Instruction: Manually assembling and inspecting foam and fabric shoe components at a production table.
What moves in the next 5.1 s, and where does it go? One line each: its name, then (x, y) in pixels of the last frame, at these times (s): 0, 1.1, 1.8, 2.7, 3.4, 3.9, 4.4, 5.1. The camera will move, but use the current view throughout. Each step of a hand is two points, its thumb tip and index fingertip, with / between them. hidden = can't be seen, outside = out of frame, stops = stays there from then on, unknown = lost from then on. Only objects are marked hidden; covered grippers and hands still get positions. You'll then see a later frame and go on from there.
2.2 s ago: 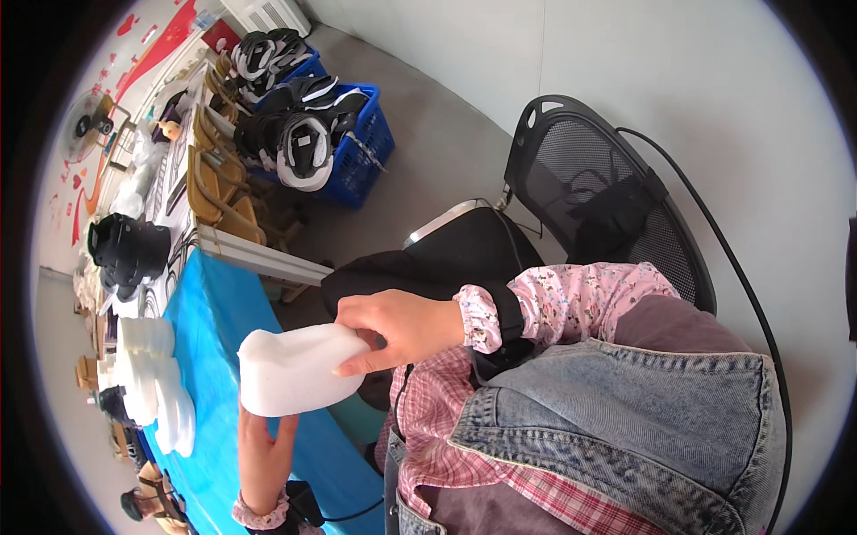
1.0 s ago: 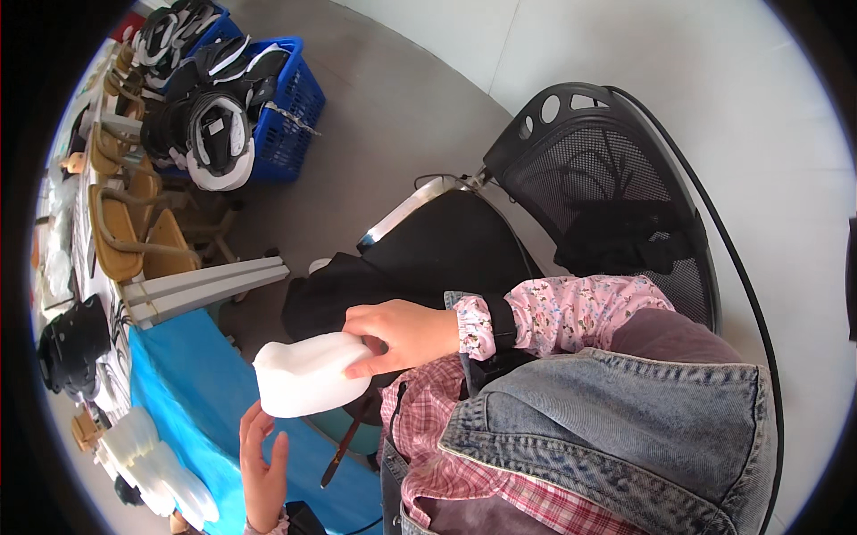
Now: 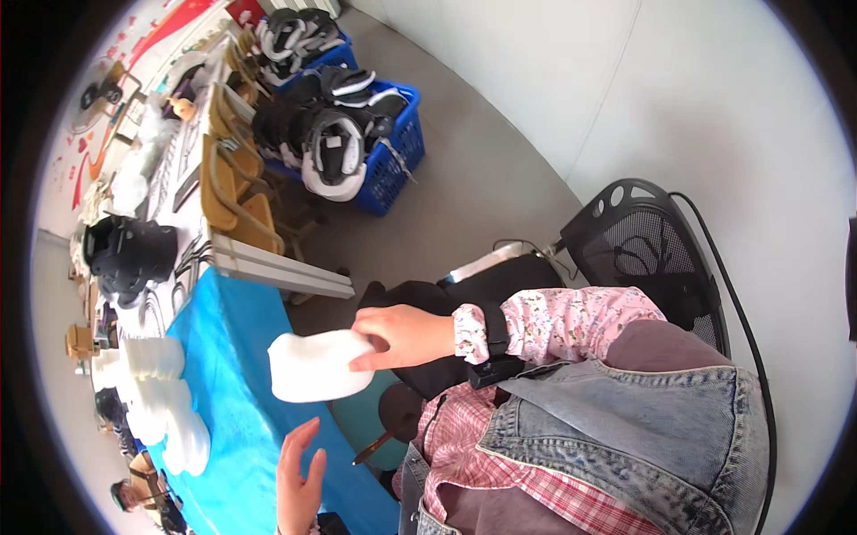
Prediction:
white foam padding piece: (320, 366) (247, 430) (211, 417) (211, 426) (214, 431) (243, 473) outside outside
dark metal rod tool on a round base: (390, 431) (390, 431) (390, 431) (384, 435) (381, 432) (372, 458) stops
left hand: (321, 455)/(318, 425) (306, 525)/(317, 521) (393, 439)/(362, 448) (379, 427)/(387, 428) (377, 424)/(385, 426) (381, 476)/(351, 475) outside (339, 533)/(355, 526)
right hand: (356, 369)/(367, 344) (249, 419)/(258, 405) (222, 411)/(224, 394) (219, 420)/(220, 393) (221, 425)/(222, 397) (258, 453)/(250, 439) (449, 291)/(436, 287) (448, 310)/(441, 303)

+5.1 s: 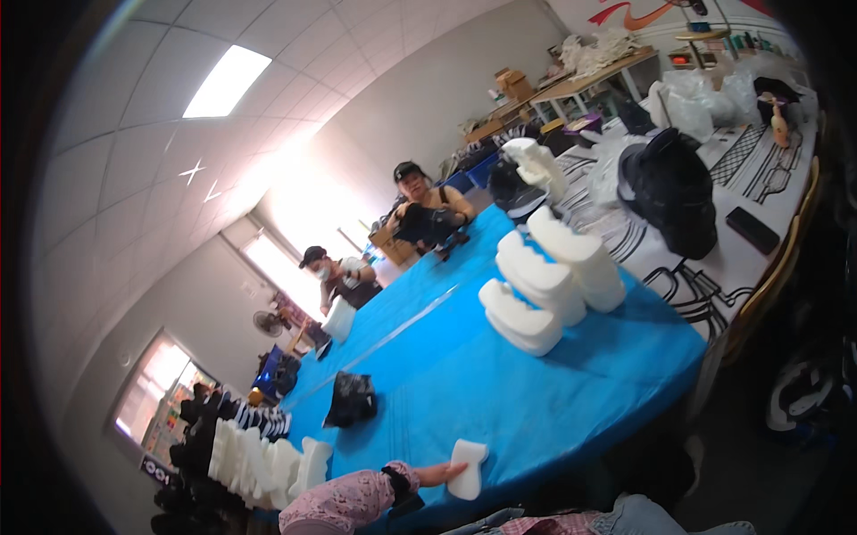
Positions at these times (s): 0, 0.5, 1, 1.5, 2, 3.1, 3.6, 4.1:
white foam padding piece: (466, 469) (464, 469) (469, 439) (482, 438) (472, 447) (536, 375) (542, 360) (543, 358)
black fabric shoe upper: (351, 400) (351, 400) (351, 400) (351, 400) (351, 400) (352, 400) (430, 410) (473, 431)
left hand: (469, 458)/(475, 463) (466, 460)/(470, 460) (463, 433)/(471, 430) (472, 431)/(479, 432) (459, 453)/(470, 427) (359, 399)/(358, 400) (391, 430)/(391, 425) (471, 482)/(475, 471)
right hand: (669, 524)/(677, 515) (669, 522)/(677, 515) (686, 508)/(693, 501) (696, 508)/(703, 501) (521, 463)/(521, 437) (538, 400)/(551, 380) (540, 386)/(552, 371) (540, 382)/(548, 371)

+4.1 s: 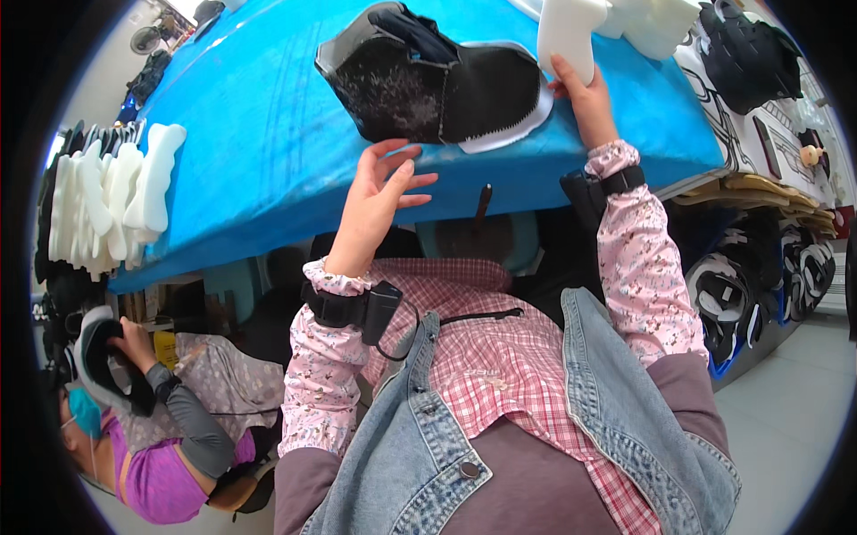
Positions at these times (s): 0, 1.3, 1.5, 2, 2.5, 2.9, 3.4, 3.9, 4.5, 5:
white foam padding piece: (568, 35) outside (506, 0) (509, 1) (512, 4) (515, 20) (537, 35) (547, 35) (580, 30) (569, 34)
left hand: (408, 156)/(408, 144) (479, 114)/(486, 94) (521, 116)/(525, 97) (521, 119)/(523, 103) (505, 117)/(510, 100) (487, 134)/(497, 122) (487, 224)/(497, 214) (497, 323)/(505, 303) (386, 322)/(400, 294) (376, 315)/(386, 287)
right hand: (553, 56)/(555, 56) (490, 34)/(524, 33) (486, 34)/(519, 33) (488, 33)/(521, 33) (490, 36)/(523, 36) (500, 46)/(530, 46) (524, 56)/(546, 55) (530, 56)/(548, 54) (566, 52)/(572, 54) (567, 51)/(577, 53)

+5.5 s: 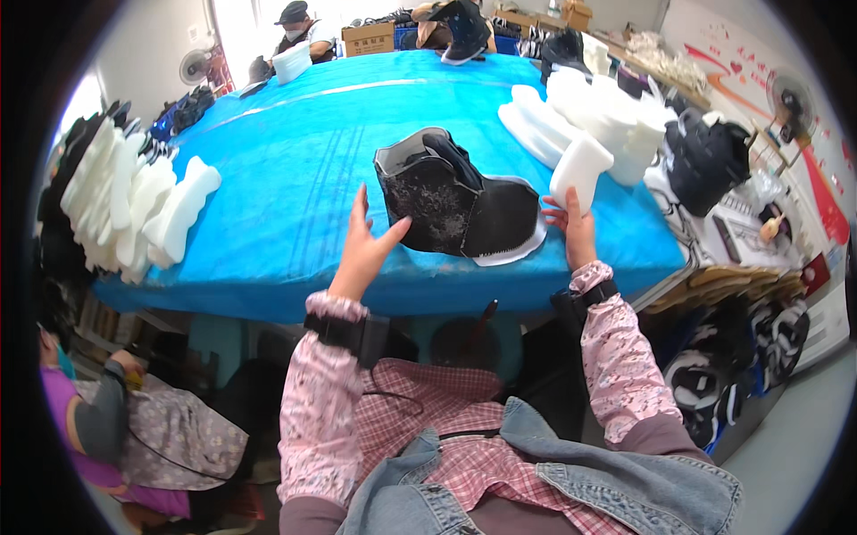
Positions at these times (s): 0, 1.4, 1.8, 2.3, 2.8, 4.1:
white foam padding piece: (578, 171) (586, 133) (488, 211) (535, 322) (598, 391) (552, 351)
left hand: (406, 219)/(362, 185) (491, 278)/(464, 211) (503, 274)/(474, 207) (526, 348)/(550, 286) (562, 402)/(588, 367) (555, 372)/(559, 296)
right hand: (568, 184)/(555, 187) (591, 174)/(591, 148) (529, 267)/(539, 204) (564, 158)/(544, 136) (466, 202)/(476, 164) (649, 421)/(647, 412)

